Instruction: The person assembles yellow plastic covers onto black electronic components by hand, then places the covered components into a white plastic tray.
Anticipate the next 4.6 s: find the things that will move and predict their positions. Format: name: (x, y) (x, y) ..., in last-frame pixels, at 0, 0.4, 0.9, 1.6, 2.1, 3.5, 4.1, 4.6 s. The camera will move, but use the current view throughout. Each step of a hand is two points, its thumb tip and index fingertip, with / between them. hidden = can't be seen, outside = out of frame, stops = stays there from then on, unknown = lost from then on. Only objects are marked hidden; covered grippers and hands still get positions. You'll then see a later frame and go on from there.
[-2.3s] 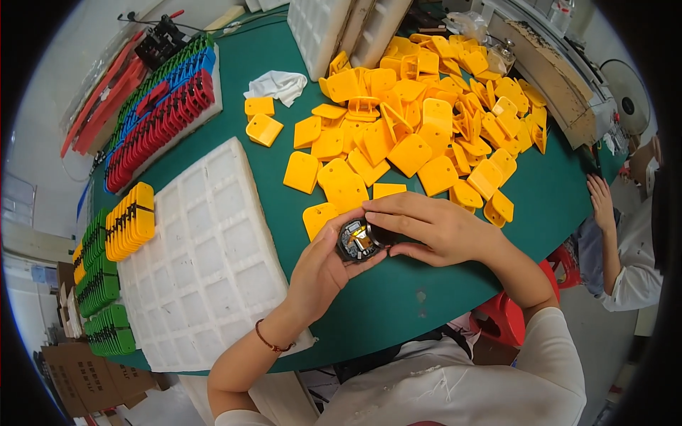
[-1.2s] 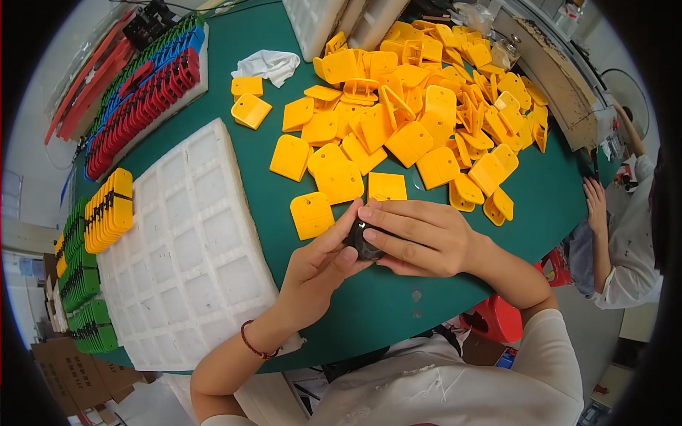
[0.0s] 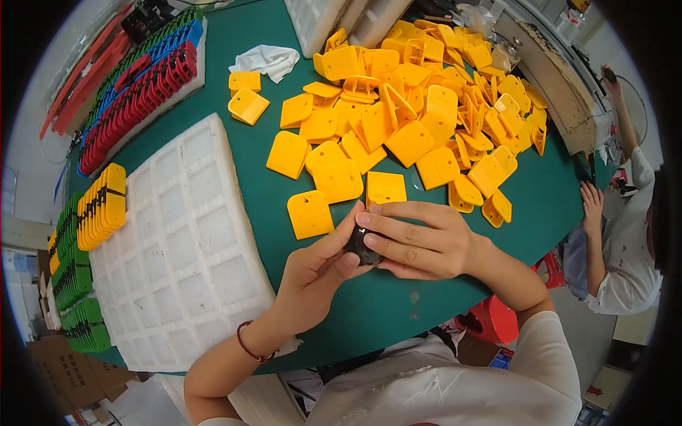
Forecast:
black round watch component: (365, 245) (358, 244) (377, 256) (380, 268) (371, 260) (327, 225) (345, 228) (353, 239)
yellow plastic cover: (386, 190) (386, 190) (386, 190) (386, 190) (386, 190) (381, 189) (413, 198) (389, 224)
right hand: (386, 254)/(373, 234) (385, 273)/(373, 237) (387, 262)/(385, 245) (389, 279)/(387, 263) (380, 272)/(380, 251) (376, 212)/(377, 174) (432, 180)/(426, 205) (418, 194)/(399, 206)

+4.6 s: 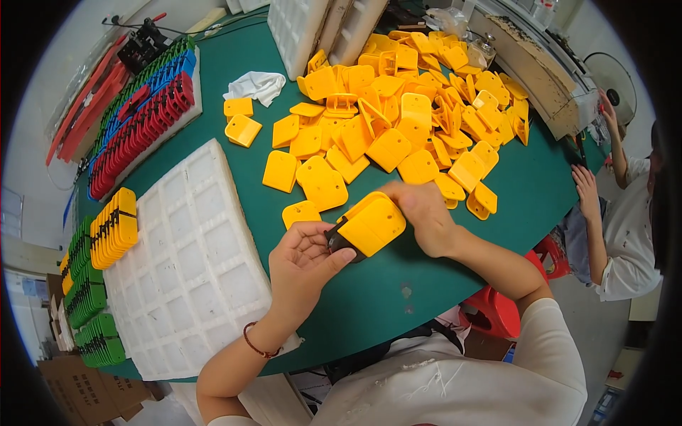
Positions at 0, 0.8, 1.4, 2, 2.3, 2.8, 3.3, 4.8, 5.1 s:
black round watch component: (343, 241) (350, 242) (342, 244) (345, 247) (338, 242) (132, 188) (127, 206) stops
yellow plastic cover: (373, 224) (342, 270) (342, 272) (342, 273) (335, 268) (145, 203) hidden (130, 226) (130, 226)
yellow plastic cover: (389, 150) (386, 162) (369, 230) (370, 232) (364, 228) (145, 169) (131, 194) stops
left hand: (349, 254)/(333, 226) (363, 259)/(352, 224) (363, 262)/(350, 229) (359, 258)/(348, 232) (352, 251)/(341, 227) (150, 184)/(137, 166) (133, 204)/(112, 195) unknown
right hand: (397, 194)/(383, 207) (401, 171)/(405, 146) (378, 223)/(372, 203) (376, 220)/(371, 202) (368, 216)/(363, 198) (373, 193)/(360, 171) (368, 200)/(359, 176) (364, 206)/(383, 228) (365, 212)/(385, 230)

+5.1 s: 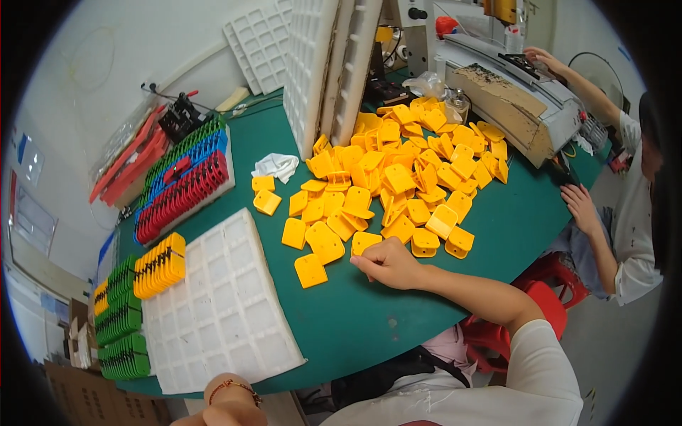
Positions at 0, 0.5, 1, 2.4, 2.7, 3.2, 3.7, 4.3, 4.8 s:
black round watch component: hidden hidden hidden (357, 289) (337, 287) (336, 279) (337, 276) (340, 281) (340, 283)
left hand: outside (359, 324)/(364, 321) (332, 292)/(344, 297) (317, 268)/(351, 265) (314, 269)/(336, 261) (316, 278)/(339, 259) (323, 282)/(335, 254) (328, 284)/(340, 260) unknown
right hand: (354, 262)/(373, 277) (352, 265)/(371, 273) (350, 270)/(371, 276) (371, 309)/(348, 247) (357, 304)/(330, 260) (360, 291)/(338, 261) (363, 285)/(340, 261) (355, 302)/(344, 274) (356, 303)/(343, 277)

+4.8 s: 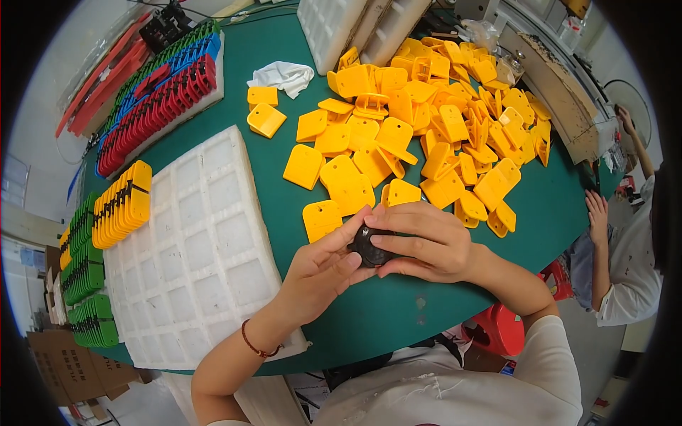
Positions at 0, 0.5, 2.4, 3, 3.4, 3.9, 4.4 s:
black round watch component: (371, 246) (372, 247) (380, 270) (368, 263) (360, 267) (369, 272) (353, 249)
right hand: (386, 274)/(380, 241) (385, 272)/(380, 240) (387, 279)/(389, 260) (382, 278)/(384, 253) (379, 279)/(377, 251) (384, 275)/(380, 261) (413, 207)/(407, 198)

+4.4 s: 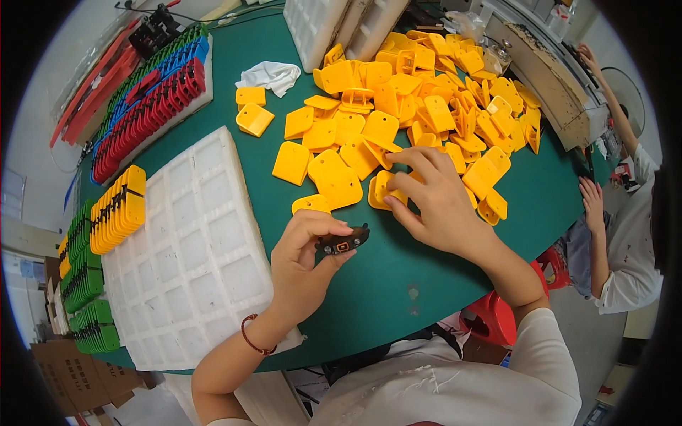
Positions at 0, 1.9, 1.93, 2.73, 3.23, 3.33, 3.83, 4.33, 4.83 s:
black round watch component: (343, 242) (334, 231) (338, 234) (347, 232) (309, 210) (227, 175) (139, 186) stops
yellow plastic cover: (386, 191) (323, 267) (322, 266) (338, 258) (299, 236) (224, 199) (176, 203) (141, 207) (141, 207)
yellow plastic cover: (377, 154) (389, 170) (392, 170) (376, 226) (328, 190) (238, 150) (143, 173) stops
left hand: (350, 253)/(345, 232) (329, 234)/(328, 210) (332, 236)/(330, 212) (359, 248)/(346, 218) (311, 216)/(288, 184) (237, 174)/(214, 152) (140, 183)/(115, 169) (268, 207)/(235, 159) (327, 242)/(320, 205)
right hand: (402, 198)/(396, 189) (387, 192)/(396, 163) (390, 189)/(400, 160) (383, 208)/(385, 204) (392, 198)/(373, 187) (389, 199)/(371, 185) (377, 212)/(366, 196) (374, 213)/(365, 197) (370, 221)/(364, 213)

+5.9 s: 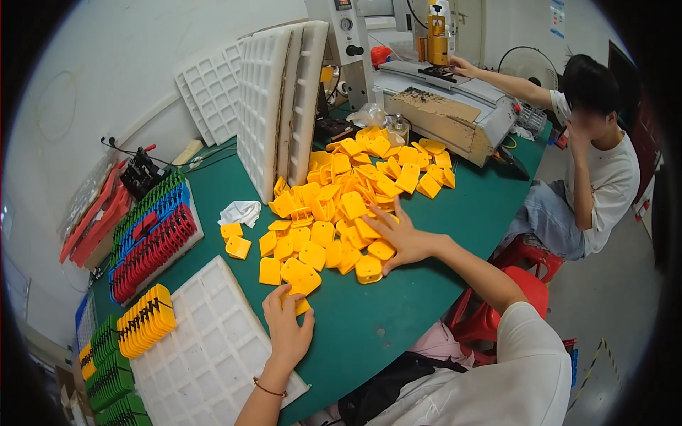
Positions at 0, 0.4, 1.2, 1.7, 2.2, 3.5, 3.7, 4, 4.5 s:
black round watch component: hidden hidden hidden hidden hidden (508, 198) (508, 198) (463, 205) (381, 247)
right hand: (383, 276)/(366, 217) (387, 215)/(387, 187) (399, 175)/(400, 156) (382, 184)/(385, 172) (406, 196)/(412, 181) (405, 315)/(390, 298) (413, 311)/(398, 296) (452, 226)/(475, 186) (380, 276)/(374, 202)

